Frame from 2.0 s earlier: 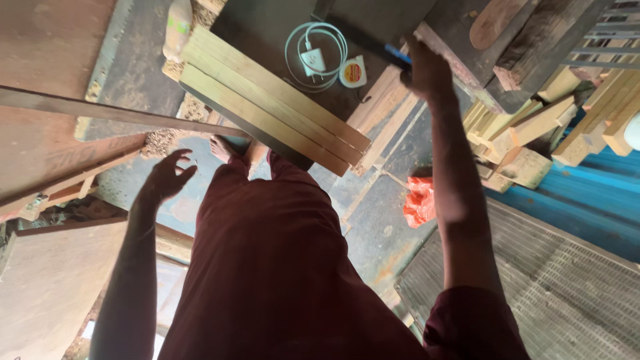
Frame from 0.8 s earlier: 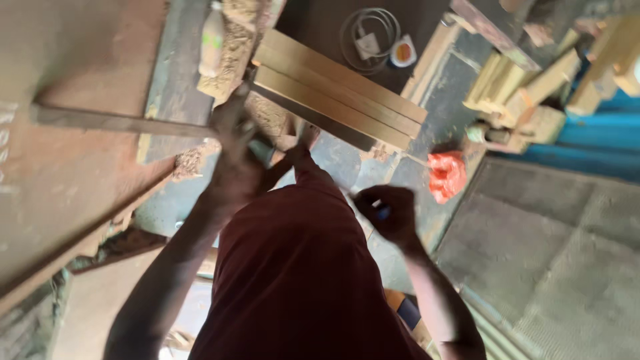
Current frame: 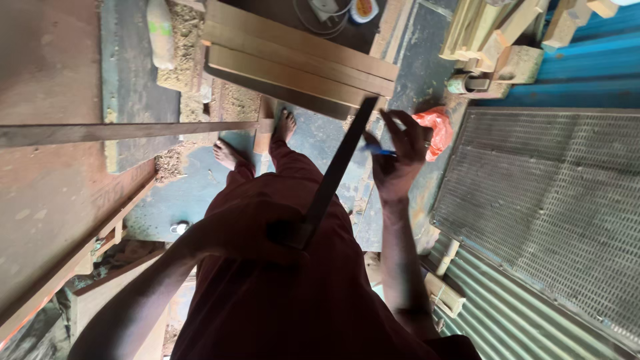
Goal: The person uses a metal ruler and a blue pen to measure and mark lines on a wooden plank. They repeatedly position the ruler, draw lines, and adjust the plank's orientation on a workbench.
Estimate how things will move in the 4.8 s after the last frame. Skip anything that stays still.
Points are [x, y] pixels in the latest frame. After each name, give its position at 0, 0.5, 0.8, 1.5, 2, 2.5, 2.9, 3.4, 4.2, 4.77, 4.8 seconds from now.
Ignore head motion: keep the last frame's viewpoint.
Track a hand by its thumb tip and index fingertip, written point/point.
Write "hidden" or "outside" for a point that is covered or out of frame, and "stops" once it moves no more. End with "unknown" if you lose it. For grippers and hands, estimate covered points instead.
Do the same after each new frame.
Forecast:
metal try square ruler: [338, 168] [371, 91] [379, 81] [375, 88] [373, 90] [373, 92] [370, 94] [360, 88] [187, 108] [151, 145] [153, 144]
blue pen: [381, 152] [367, 156] [382, 148] [384, 134] [383, 130] [387, 129] [387, 128] [387, 136] [299, 93] [277, 68] [278, 68]
narrow wooden plank: [297, 79] [297, 79] [297, 79] [297, 79] [297, 79] [297, 79] [297, 79] [297, 79] [297, 79] [281, 82] [283, 82]
left hand: [292, 255]/[286, 237] [330, 155]/[337, 146] [338, 145]/[349, 131] [370, 127]/[377, 82] [372, 121]/[376, 83] [366, 122]/[375, 82] [363, 129]/[373, 81] [362, 129]/[353, 92] [283, 162]/[263, 173] [260, 177]/[243, 193] [261, 178]/[244, 194]
right hand: [362, 138]/[381, 120] [346, 165]/[345, 155] [359, 147]/[355, 140] [367, 131]/[359, 124] [366, 129]/[358, 124] [368, 128]/[358, 125] [367, 127]/[359, 125] [361, 141]/[357, 134] [286, 117]/[300, 60] [279, 92]/[276, 28] [278, 93]/[276, 29]

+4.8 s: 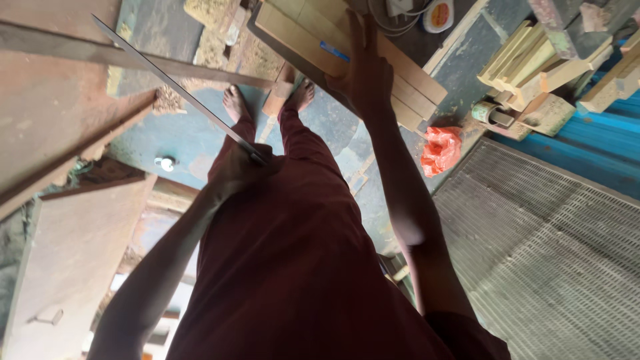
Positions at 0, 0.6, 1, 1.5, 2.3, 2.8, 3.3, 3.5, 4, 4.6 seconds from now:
metal try square ruler: [182, 92] [179, 62] [134, 6] outside outside outside outside outside outside outside
blue pen: [335, 51] [326, 40] [420, 110] [413, 141] [416, 140] [418, 141] [419, 138] stops
left hand: [282, 162]/[259, 173] [276, 154]/[255, 160] [252, 74]/[247, 41] [268, 39]/outside [260, 38]/[245, 1] [259, 35]/outside [265, 34]/outside [265, 37]/outside [269, 43]/outside [267, 41]/outside
right hand: [325, 75]/[351, 10] [315, 77]/[341, 15] [392, 105]/[419, 94] [392, 128]/[406, 127] [392, 127]/[405, 119] [392, 128]/[405, 120] [391, 126]/[404, 120] [392, 125]/[405, 121] [392, 126]/[407, 123] [393, 125]/[412, 120]

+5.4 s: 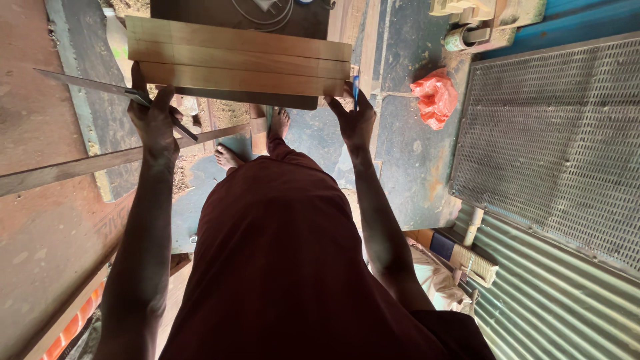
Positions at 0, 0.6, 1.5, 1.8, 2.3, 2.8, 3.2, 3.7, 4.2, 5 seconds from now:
metal try square ruler: [95, 85] [95, 116] [121, 108] [133, 92] [89, 81] [81, 94] [89, 94] [85, 89] stops
blue pen: [356, 91] [235, 66] [239, 69] [337, 107] [348, 97] stops
narrow wooden plank: [242, 80] [240, 80] [227, 78] [229, 80] [233, 82] [227, 83] [230, 81] stops
left hand: [173, 90]/[137, 65] [184, 125]/[142, 100] [206, 139]/[201, 125] [208, 142]/[204, 149] [165, 103]/[123, 69] [153, 106]/[119, 76] [162, 107]/[127, 80] [161, 105]/[126, 76] stops
right hand: [327, 97]/[346, 80] [256, 100]/[225, 27] [242, 95]/[237, 48] [314, 111]/[321, 102] [321, 100]/[332, 87] [328, 97]/[330, 102] [327, 98]/[333, 92] stops

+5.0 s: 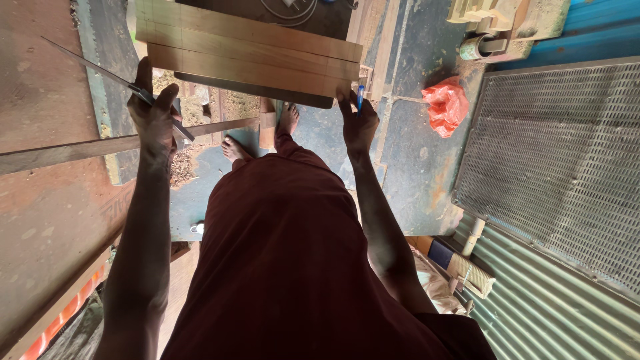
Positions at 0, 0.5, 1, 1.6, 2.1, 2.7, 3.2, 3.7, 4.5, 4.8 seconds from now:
metal try square ruler: [105, 72] [106, 73] [106, 72] [105, 72] [100, 73] [94, 65] [100, 68] [118, 78] [111, 64] [103, 61]
blue pen: [360, 98] [362, 98] [361, 98] [362, 98] [364, 97] [371, 92] [378, 101] [367, 100] [364, 98] [360, 93]
narrow wooden plank: [250, 72] [251, 72] [250, 71] [250, 72] [250, 73] [247, 77] [258, 84] [259, 86] [258, 76] [251, 71]
left hand: [176, 91]/[147, 61] [176, 91]/[149, 61] [178, 90]/[148, 60] [177, 90]/[147, 62] [170, 90]/[141, 61] [169, 84]/[139, 53] [169, 91]/[151, 67] [183, 99]/[168, 68] [179, 90]/[161, 62] [171, 86]/[154, 57]
right hand: [340, 96]/[348, 88] [341, 96]/[347, 87] [340, 96]/[347, 88] [339, 97]/[348, 89] [340, 98]/[346, 91] [347, 92]/[353, 95] [356, 95]/[354, 97] [345, 104]/[355, 87] [348, 98]/[352, 90] [341, 95]/[347, 87]

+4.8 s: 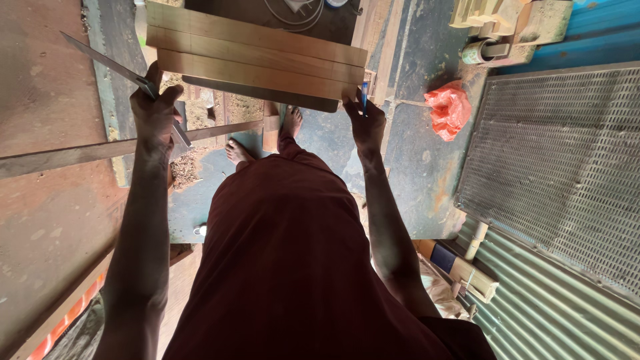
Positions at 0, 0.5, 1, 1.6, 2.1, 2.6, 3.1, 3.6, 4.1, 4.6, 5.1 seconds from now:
right hand: [345, 100]/[351, 91] [343, 100]/[353, 86] [344, 98]/[354, 86] [345, 99]/[356, 88] [344, 98]/[354, 85] [345, 99]/[355, 93] [349, 85]/[358, 102] [343, 88]/[340, 96] stops

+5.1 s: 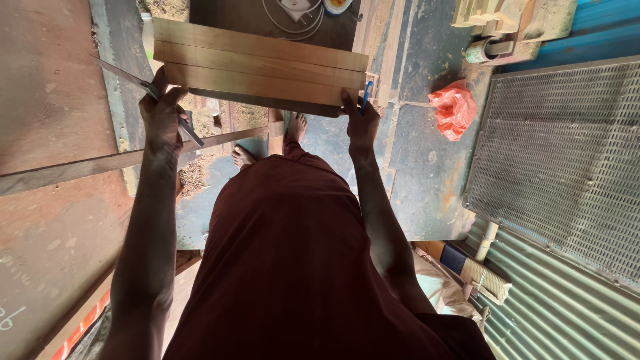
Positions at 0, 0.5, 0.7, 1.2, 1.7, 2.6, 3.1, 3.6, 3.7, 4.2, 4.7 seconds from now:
metal try square ruler: [128, 76] [129, 77] [129, 75] [127, 77] [144, 95] [163, 95] [162, 94] [161, 93] [161, 92] [159, 92] [127, 120]
left hand: [183, 91]/[166, 68] [183, 91]/[166, 69] [182, 91]/[167, 66] [181, 91]/[167, 66] [179, 73]/[185, 80] [179, 71]/[181, 78] [178, 69]/[180, 82] [177, 70]/[178, 81] [177, 70]/[179, 80] [178, 70]/[180, 78] [175, 115]/[173, 113]
right hand: [344, 93]/[344, 96] [345, 93]/[343, 100] [344, 93]/[343, 100] [344, 92]/[343, 99] [345, 94]/[345, 102] [345, 94]/[344, 107] [345, 93]/[342, 105] [346, 94]/[343, 105] [346, 93]/[343, 104] [346, 93]/[345, 103] [377, 108]/[361, 109]

